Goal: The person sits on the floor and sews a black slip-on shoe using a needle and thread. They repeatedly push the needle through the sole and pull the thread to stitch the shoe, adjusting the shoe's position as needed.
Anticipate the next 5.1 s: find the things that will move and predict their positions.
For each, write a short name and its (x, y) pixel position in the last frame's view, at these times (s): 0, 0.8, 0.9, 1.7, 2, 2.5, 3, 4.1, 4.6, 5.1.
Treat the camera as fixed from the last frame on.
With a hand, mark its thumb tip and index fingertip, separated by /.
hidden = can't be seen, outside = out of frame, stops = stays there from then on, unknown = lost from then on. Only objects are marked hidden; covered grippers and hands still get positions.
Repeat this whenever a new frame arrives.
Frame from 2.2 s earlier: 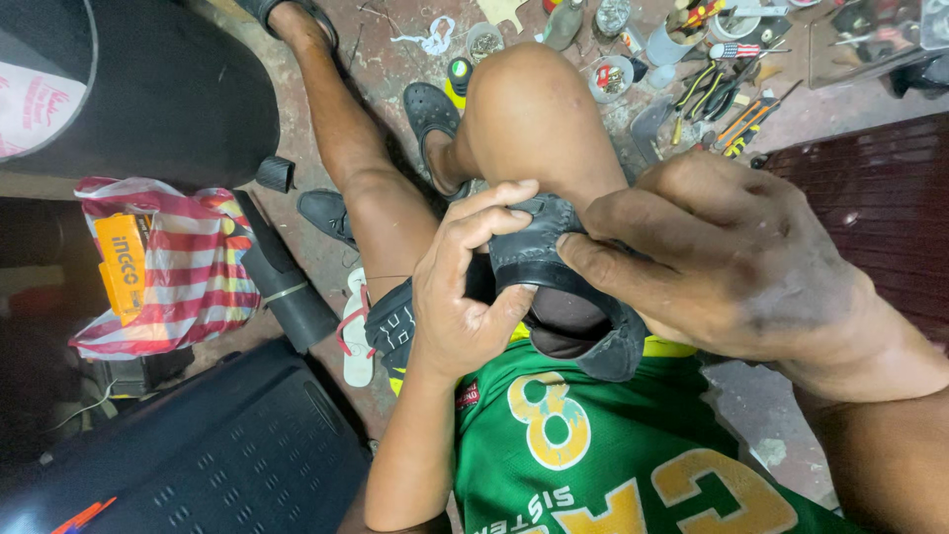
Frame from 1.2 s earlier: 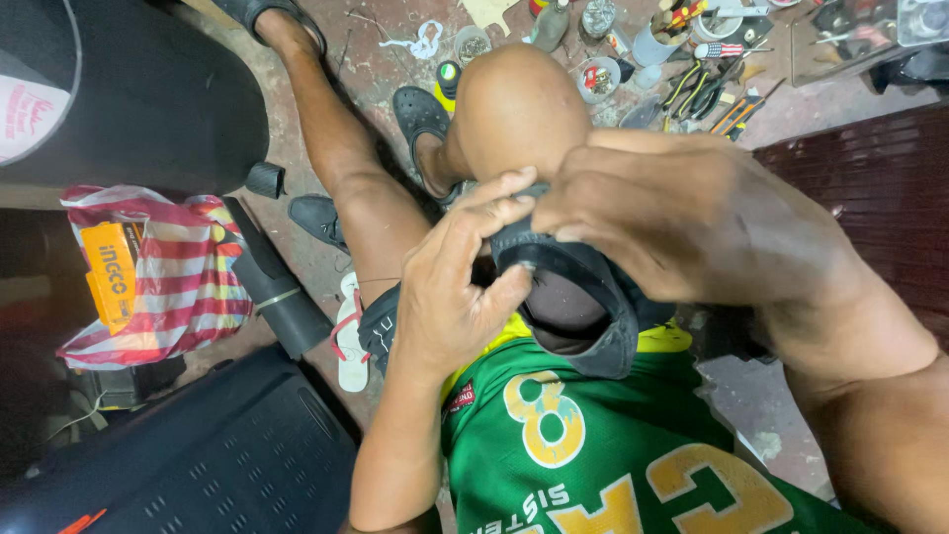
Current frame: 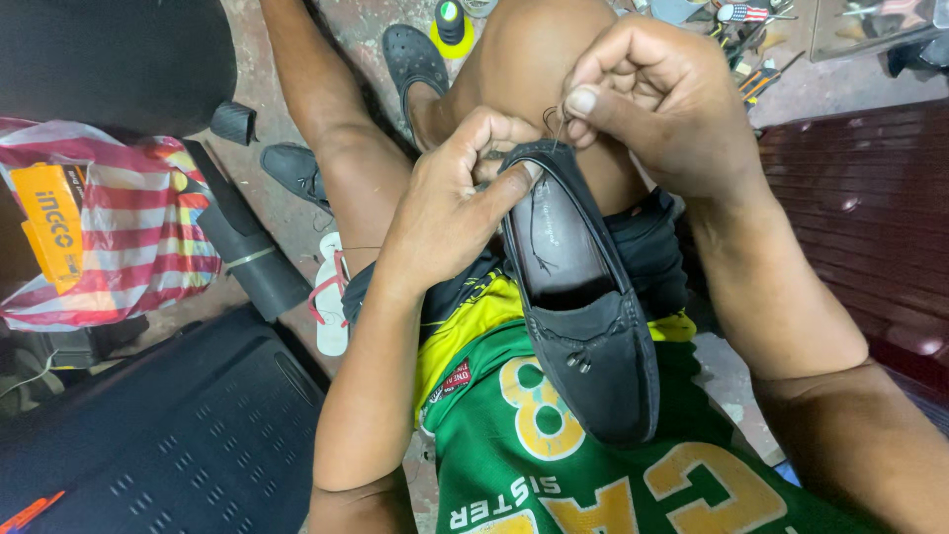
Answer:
black slip-on loafer: (581, 294) (578, 294) (578, 308) (592, 304) (594, 300) (601, 269) (611, 249) stops
sewing needle with black thread: (560, 126) (553, 129) (563, 141) (565, 175) (566, 232) (604, 230) (613, 226) (599, 202) (601, 193) (598, 185)
left hand: (531, 171)/(531, 140) (529, 167)/(528, 146) (537, 163)/(534, 140) (555, 169)/(545, 131) (556, 171)/(550, 134) (550, 174)/(549, 122) (555, 210)/(544, 187) (577, 174)/(565, 170) (580, 187)/(555, 167) (569, 195)/(562, 184)
right hand: (575, 95)/(586, 98) (600, 193)/(594, 169) (581, 215)/(556, 196) (584, 208)/(568, 200) (590, 214)/(562, 209) (615, 227)/(610, 215) (636, 235)/(643, 221) (616, 208)/(618, 190) (625, 214)/(626, 196) (622, 204)/(619, 183)

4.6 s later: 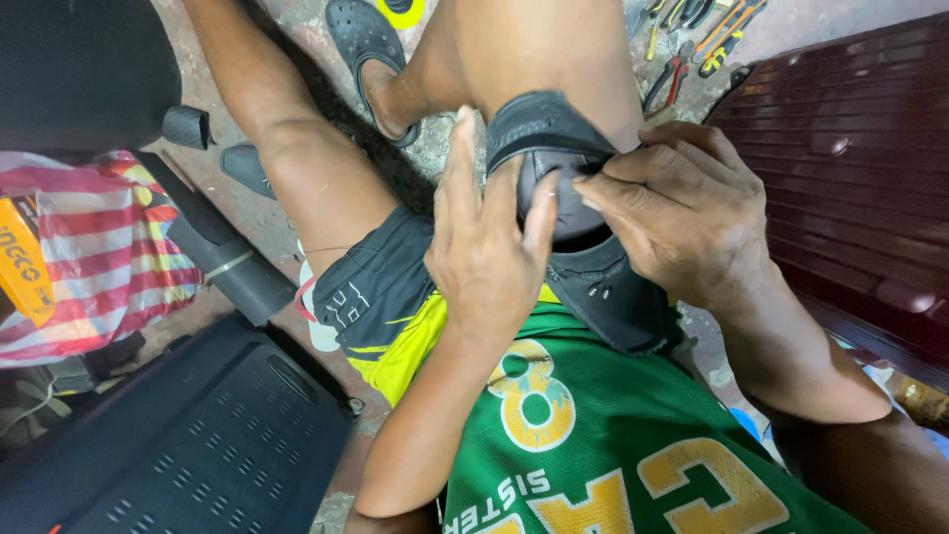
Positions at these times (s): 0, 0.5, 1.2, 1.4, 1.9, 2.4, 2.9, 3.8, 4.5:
black slip-on loafer: (584, 234) (580, 234) (582, 235) (582, 234) (587, 243) (566, 203) (586, 238) (536, 238) (506, 291)
sewing needle with black thread: (568, 181) (563, 174) (557, 188) (557, 186) (572, 218) (556, 211) (586, 201) (583, 343) (536, 412)
left hand: (545, 176)/(515, 158) (535, 185)/(525, 175) (532, 214)/(521, 202) (543, 213)/(534, 198) (562, 229)/(543, 203) (578, 276)/(573, 272) (538, 177)/(524, 73) (468, 165)/(470, 123) (442, 284)/(409, 262)
right hand: (596, 200)/(593, 184) (591, 191)/(583, 171) (585, 197)/(570, 175) (597, 198)/(580, 178) (590, 215)/(586, 200) (606, 248)/(572, 221) (627, 225)/(616, 212) (615, 346)/(606, 333) (573, 413)/(565, 418)

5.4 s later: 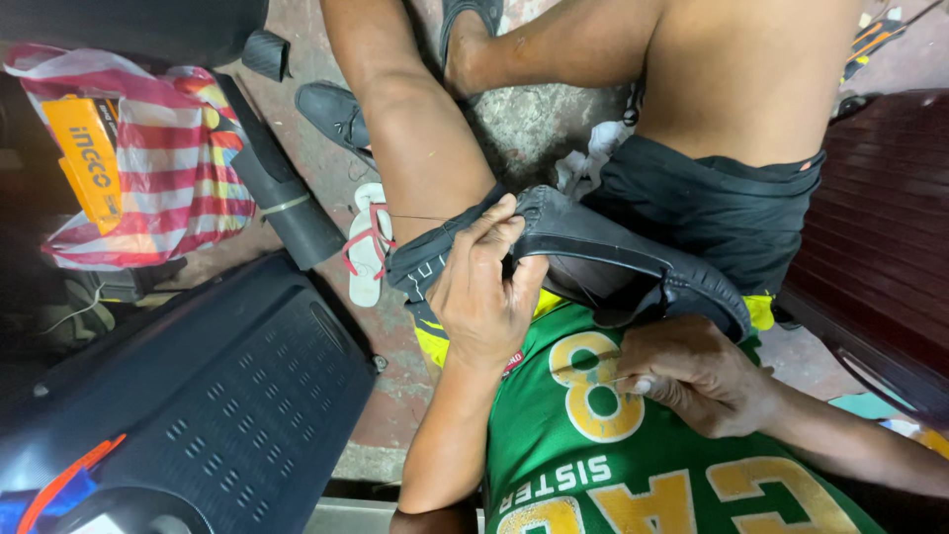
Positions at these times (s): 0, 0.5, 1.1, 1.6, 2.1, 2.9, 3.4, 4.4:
black slip-on loafer: (623, 260) (618, 262) (607, 281) (552, 250) (545, 232) (500, 202) (516, 212) (528, 197)
left hand: (533, 242)/(512, 229) (531, 248)/(504, 227) (528, 292)/(496, 221) (498, 316)/(420, 246) (486, 312)/(412, 240) (489, 338)/(396, 306) (420, 339)/(408, 300) (452, 336)/(421, 294)
right hand: (630, 389)/(627, 387) (631, 356)/(629, 361) (633, 370)/(619, 359) (578, 304)/(573, 296) (540, 276)/(510, 258) (488, 286)/(470, 286) (496, 294)/(475, 286) (499, 284)/(474, 285)

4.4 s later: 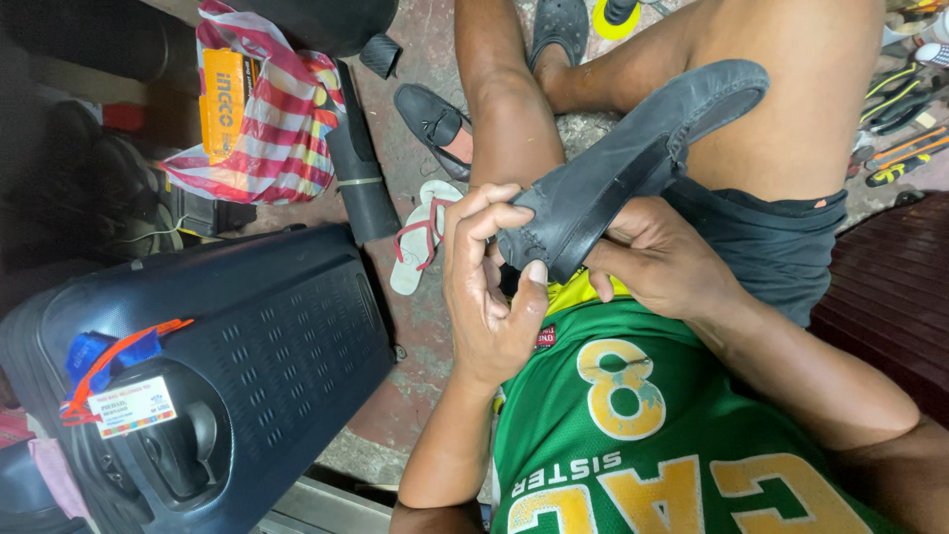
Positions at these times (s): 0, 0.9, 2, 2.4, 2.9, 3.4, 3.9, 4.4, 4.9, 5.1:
black slip-on loafer: (623, 166) (625, 171) (630, 170) (631, 170) (635, 168) (632, 168) (628, 165) (620, 180) (577, 217) (566, 233)
left hand: (537, 264)/(520, 224) (543, 278)/(523, 235) (543, 277)/(522, 233) (545, 276)/(527, 233) (545, 267)/(525, 229) (541, 269)/(521, 222) (597, 288)/(531, 208) (592, 284)/(535, 204) (588, 284)/(537, 198) (582, 288)/(539, 199)
right hand: (572, 250)/(550, 247) (580, 273)/(550, 251) (573, 256)/(550, 250) (570, 250)/(550, 253) (569, 248)/(551, 239) (570, 248)/(552, 239) (574, 246)/(553, 230) (637, 265)/(638, 235) (583, 243)/(576, 224) (581, 234)/(580, 226)

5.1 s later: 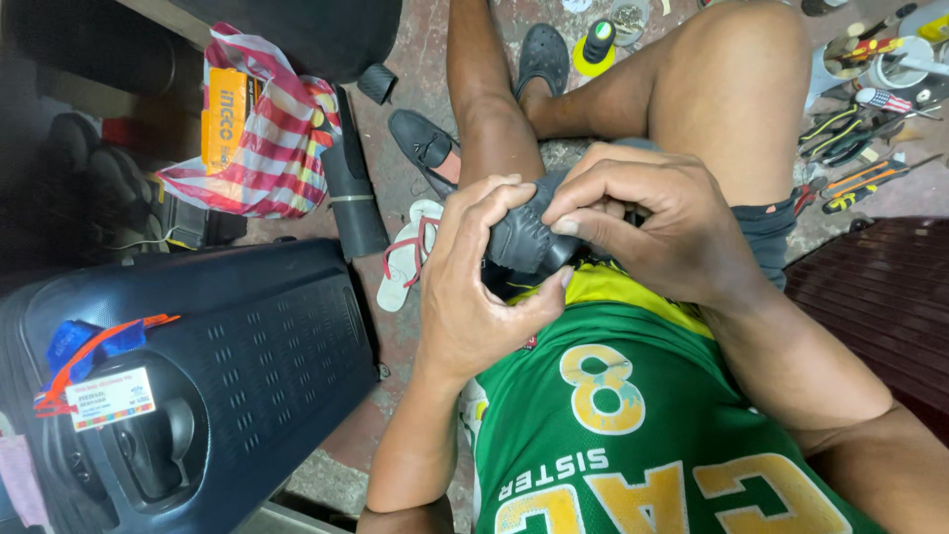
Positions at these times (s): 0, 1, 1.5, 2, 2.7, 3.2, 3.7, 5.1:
black slip-on loafer: (546, 220) (559, 239) (554, 237) (567, 255) (574, 255) (570, 252) (570, 252) (586, 239)
sewing needle with black thread: hidden hidden hidden hidden hidden (598, 268) (593, 255) (612, 204)
left hand: (561, 274)/(521, 186) (533, 296)/(530, 208) (517, 288)/(524, 198) (545, 258)/(566, 194) (571, 250)/(556, 199) (565, 271)/(563, 207) (557, 277)/(567, 204) (596, 275)/(569, 171)
right hand: (559, 221)/(558, 213) (787, 103)/(760, 138) outside/(947, 167) outside (820, 227)/(802, 227) (636, 276)/(630, 252) (632, 266)/(620, 236) (686, 270)/(626, 220)

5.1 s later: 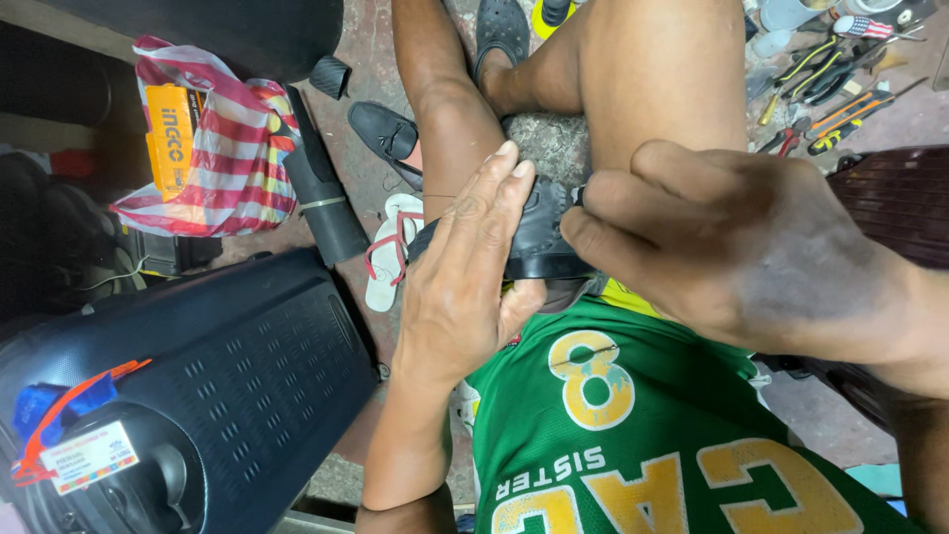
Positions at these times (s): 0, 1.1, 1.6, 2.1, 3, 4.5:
black slip-on loafer: (546, 240) (555, 234) (554, 232) (537, 209) (549, 145) (545, 170)
sewing needle with black thread: (569, 199) (560, 204) hidden hidden (489, 137) (489, 163)
left hand: (559, 278)/(520, 168) (549, 257)/(517, 159) (528, 234)/(506, 142) (506, 179)/(495, 94) (516, 198)/(459, 128) (502, 216)/(452, 164)
right hand: (655, 262)/(585, 217) (585, 191)/(589, 182) (549, 178)/(551, 167) (511, 122)/(519, 120) (537, 199)/(518, 185) (545, 197)/(549, 198)

